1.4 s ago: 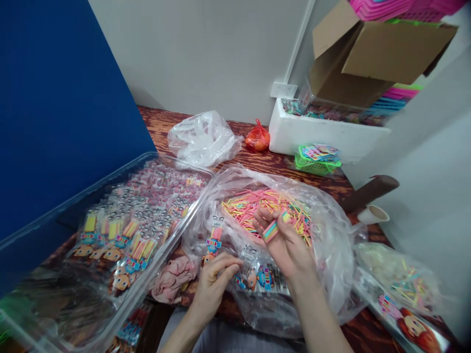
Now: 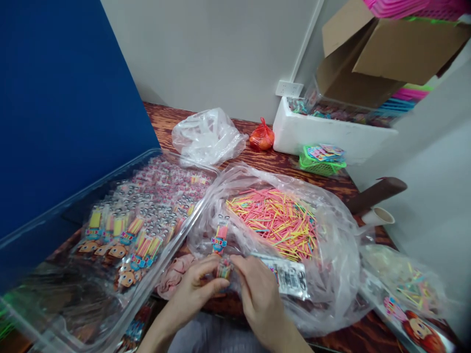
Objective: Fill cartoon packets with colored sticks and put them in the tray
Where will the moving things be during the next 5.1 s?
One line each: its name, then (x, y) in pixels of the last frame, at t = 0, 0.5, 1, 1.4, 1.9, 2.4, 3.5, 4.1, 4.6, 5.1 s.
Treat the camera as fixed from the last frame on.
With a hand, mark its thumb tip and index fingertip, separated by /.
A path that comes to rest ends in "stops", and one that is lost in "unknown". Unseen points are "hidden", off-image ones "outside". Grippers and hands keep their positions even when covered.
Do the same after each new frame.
cartoon girl packet: (224, 273) (220, 246) stops
cartoon girl packet: (280, 277) (280, 277) (280, 277) (280, 277) (280, 277) (280, 277) (280, 277) (283, 278) (278, 270) (262, 247)
bunch of multicolored sticks: (224, 270) (220, 246) (217, 238) stops
bunch of multicolored sticks: hidden hidden hidden (270, 216) (286, 208) (290, 216) (286, 273) (305, 276) (306, 274) (297, 272)
left hand: (227, 280)/(231, 271) (223, 249)/(224, 254) (217, 236)/(212, 223) (215, 243)/(209, 226) (221, 245)/(216, 226) (279, 243)/(276, 249) (269, 263)/(277, 262) (281, 268)/(282, 267) (280, 251)/(283, 257) (264, 228)/(259, 235)
right hand: (245, 277)/(234, 259) (258, 218)/(253, 224) (259, 226)/(256, 222) (264, 224)/(261, 224) (280, 210)/(278, 217) (287, 214)/(285, 221) (282, 271)/(273, 274) (299, 272)/(289, 268) (299, 271)/(290, 269) (291, 269)/(282, 269)

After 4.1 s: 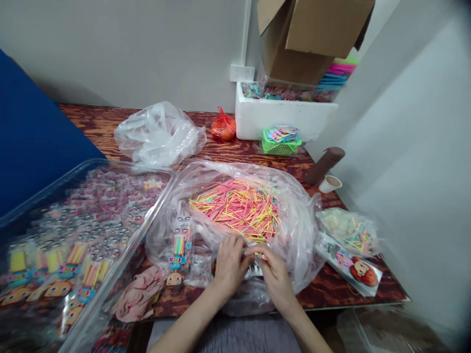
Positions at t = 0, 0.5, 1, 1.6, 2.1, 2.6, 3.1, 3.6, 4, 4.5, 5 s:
cartoon girl packet: (249, 263) (242, 257) (218, 241) (189, 255) (191, 266) (201, 274) (209, 279) (208, 275) (192, 267) (174, 255) (183, 248)
bunch of multicolored sticks: (261, 257) (262, 255) (254, 255) (245, 252) (234, 241) (214, 224) (216, 223) (211, 243) (195, 258) (176, 248) (183, 242)
left hand: (247, 254)/(248, 253) (243, 238)/(247, 243) (219, 221)/(217, 229) (189, 242)/(193, 246) (190, 251)/(193, 246) (200, 261)/(199, 263) (208, 261)/(211, 266) (208, 259)/(212, 261) (191, 255)/(198, 250) (170, 244)/(176, 241) (175, 238)/(179, 233)
right hand: (256, 255)/(246, 254) (256, 254)/(247, 254) (249, 254)/(241, 256) (239, 254)/(233, 257) (225, 241)/(222, 242) (214, 215)/(213, 216) (217, 216)/(215, 218) (206, 243)/(203, 245) (198, 257)/(193, 251) (213, 225)/(205, 223) (222, 212)/(218, 211)

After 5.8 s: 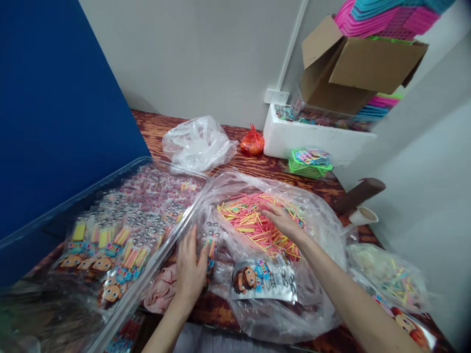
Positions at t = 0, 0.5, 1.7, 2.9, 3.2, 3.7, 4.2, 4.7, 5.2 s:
cartoon girl packet: (264, 278) (264, 278) (275, 283) (242, 279) (236, 278) (225, 268) (227, 273) (226, 274) (227, 289)
bunch of pink sticks: (265, 208) hidden (286, 278) (280, 288) (278, 287) (264, 234) (267, 226) (256, 253) (270, 255)
left hand: (206, 243)/(198, 226) (250, 248)/(256, 235) (266, 271)/(270, 260) (241, 256)/(239, 263) (235, 255)/(233, 250) (224, 252)/(222, 260) (227, 258)/(224, 266) (228, 263)/(227, 269) (230, 273)/(233, 285)
right hand: (263, 211)/(262, 217) (234, 271)/(237, 274) (279, 274)/(270, 275) (273, 285)/(263, 285) (270, 283)/(260, 285) (262, 235)/(261, 242) (261, 225)/(261, 232) (249, 248)/(246, 250) (265, 246)/(262, 248)

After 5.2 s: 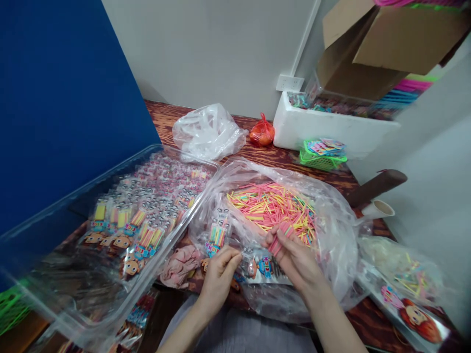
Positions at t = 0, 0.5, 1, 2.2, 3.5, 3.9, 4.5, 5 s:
cartoon girl packet: (239, 268) (235, 286) (239, 308) (228, 309) (215, 239) (215, 237) (219, 246) (219, 246)
bunch of pink sticks: (281, 239) (256, 250) (264, 263) (232, 296) (215, 230) (215, 230) (219, 240) (219, 240)
bunch of yellow and pink sticks: hidden hidden hidden hidden hidden (253, 210) (264, 196) (263, 199)
left hand: (240, 254)/(243, 265) (238, 261)/(242, 267) (239, 270)/(244, 278) (233, 273)/(237, 265) (214, 223)/(215, 222) (213, 225)/(210, 216) (216, 249)/(204, 228) (218, 242)/(217, 223)
right hand: (277, 230)/(273, 232) (259, 233)/(255, 236) (268, 236)/(264, 238) (247, 271)/(240, 266) (260, 215)/(256, 216) (254, 217)/(252, 217) (266, 200)/(265, 204) (265, 201)/(265, 206)

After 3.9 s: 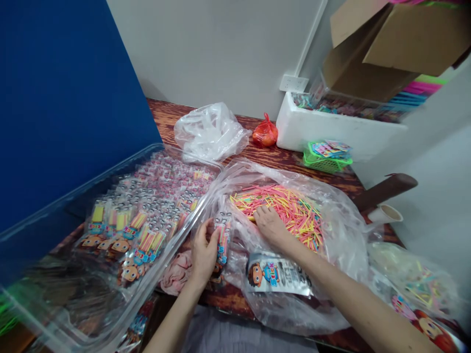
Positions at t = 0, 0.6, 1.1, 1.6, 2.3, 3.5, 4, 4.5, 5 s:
cartoon girl packet: (278, 276) (278, 276) (278, 276) (278, 276) (278, 276) (282, 278) (276, 268) (247, 256) (245, 260)
bunch of pink sticks: (222, 235) (223, 245) stops
bunch of yellow and pink sticks: (258, 213) (269, 199) (269, 202) (270, 250) (284, 271) (313, 279) (310, 284) (296, 276) (292, 276)
left hand: (217, 229)/(214, 219) (220, 255)/(208, 232) (223, 246)/(222, 227) (259, 259)/(256, 231) (274, 279)/(278, 259) (280, 262)/(282, 265) (277, 254)/(283, 252) (253, 246)/(257, 248) (247, 250)/(252, 250)
right hand: (259, 220)/(256, 220) (272, 203)/(271, 207) (271, 204)/(271, 209) (267, 261)/(265, 266) (277, 270)/(271, 273) (302, 276)/(292, 271) (300, 280)/(288, 274) (288, 273)/(276, 271) (281, 272)/(272, 273)

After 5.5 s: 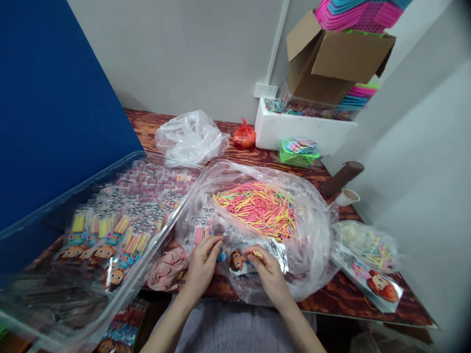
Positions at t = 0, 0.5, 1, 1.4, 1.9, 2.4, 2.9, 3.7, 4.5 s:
cartoon girl packet: (222, 251) (222, 252) (223, 252) (223, 252) (223, 251) (220, 265) (219, 268) (212, 271) (197, 238)
bunch of yellow and pink sticks: (257, 254) (256, 255) (256, 255) (254, 254) (256, 255) (250, 223) (238, 235) (224, 259) (200, 230)
left hand: (221, 242)/(226, 242) (221, 244)/(226, 244) (222, 246)/(227, 246) (222, 245)/(227, 246) (223, 246)/(228, 246) (225, 254)/(231, 256) (225, 255)/(230, 255) (223, 259)/(226, 252) (197, 235)/(192, 220)
right hand: (249, 253)/(242, 255) (249, 254)/(241, 257) (248, 254)/(242, 256) (246, 255)/(241, 256) (247, 254)/(242, 256) (253, 213)/(247, 216) (236, 228)/(233, 231) (227, 251)/(220, 258) (257, 214)/(253, 217)

